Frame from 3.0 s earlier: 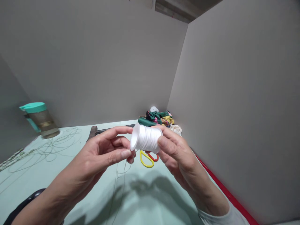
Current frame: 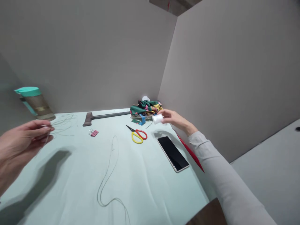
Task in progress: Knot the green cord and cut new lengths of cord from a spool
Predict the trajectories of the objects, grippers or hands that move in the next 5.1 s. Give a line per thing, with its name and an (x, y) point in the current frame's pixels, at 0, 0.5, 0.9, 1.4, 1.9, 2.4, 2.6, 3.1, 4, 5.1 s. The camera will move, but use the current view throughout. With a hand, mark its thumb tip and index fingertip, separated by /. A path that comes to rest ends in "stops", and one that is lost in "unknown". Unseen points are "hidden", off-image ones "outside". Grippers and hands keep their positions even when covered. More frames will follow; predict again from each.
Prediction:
spool of white cord: (157, 119) (163, 120) (157, 127) stops
thin green cord: (101, 189) (101, 189) (101, 189) (101, 189) (102, 197) (102, 200) (102, 198) (98, 185) (89, 171) (91, 161)
right hand: (160, 113)/(158, 112) (161, 119)/(161, 116) (154, 127)/(154, 122) (124, 181)/(121, 188) (108, 169)/(109, 165) (108, 169)/(109, 166) (106, 169)/(108, 166) (110, 139)/(109, 138) (111, 181)/(91, 195) (105, 164)/(101, 164)

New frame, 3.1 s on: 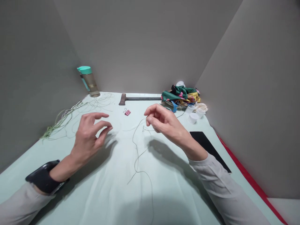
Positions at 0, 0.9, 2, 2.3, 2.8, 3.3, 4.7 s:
thin green cord: (137, 156) (129, 142) (137, 134) (132, 143) (150, 125) (152, 122) (145, 136)
left hand: (113, 127)/(111, 131) (138, 116)/(130, 119) (137, 112)/(131, 119) (141, 114)/(133, 125) (143, 125)/(140, 131) (148, 123)/(140, 134) (149, 118)/(147, 126)
right hand: (147, 118)/(146, 117) (146, 157)/(130, 162) (144, 140)/(141, 139) (139, 131)/(142, 128) (155, 118)/(160, 121) (165, 108)/(169, 112) (159, 121)/(158, 115)

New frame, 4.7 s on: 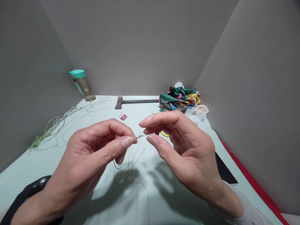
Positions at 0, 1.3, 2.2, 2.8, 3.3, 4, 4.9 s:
left hand: (135, 132)/(134, 142) (133, 138)/(134, 141) (128, 142)/(130, 145) (131, 141)/(132, 141) unknown
right hand: (149, 136)/(146, 129) (138, 140)/(141, 144) (136, 146)/(140, 146) (143, 142)/(142, 148) (140, 143)/(138, 150) (140, 142)/(134, 152) (136, 142)/(133, 150)

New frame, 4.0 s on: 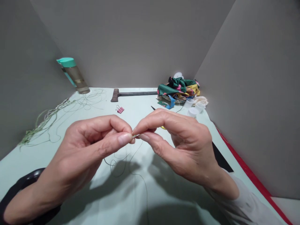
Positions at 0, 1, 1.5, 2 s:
left hand: (131, 131)/(129, 145) (130, 132)/(129, 146) (131, 130)/(129, 143) (125, 134)/(124, 136)
right hand: (139, 134)/(134, 144) (136, 134)/(132, 143) (135, 133)/(139, 141) (135, 142)/(138, 138)

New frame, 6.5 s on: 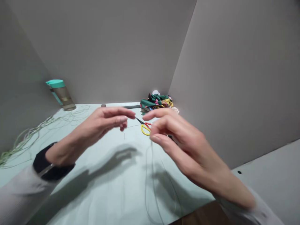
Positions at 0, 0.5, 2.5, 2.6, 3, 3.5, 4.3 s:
thin green cord: (152, 162) (117, 154) (83, 132) (76, 132) (73, 140) (80, 144) (100, 150)
left hand: (130, 120)/(133, 116) (128, 128)/(131, 133) unknown
right hand: (157, 133)/(159, 148) (124, 125)/(124, 136) (110, 136)/(114, 142) (114, 133)/(116, 139) (121, 130)/(124, 134) (130, 127)/(133, 128) (130, 128)/(133, 129)

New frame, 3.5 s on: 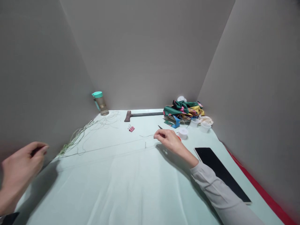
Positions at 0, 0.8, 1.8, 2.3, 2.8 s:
thin green cord: (108, 147) (123, 155) (151, 141) (152, 135) (145, 145)
right hand: (152, 136)/(154, 136) (152, 136)/(155, 138) (151, 134)/(153, 137) (169, 125)/(169, 121) (143, 137)/(145, 139)

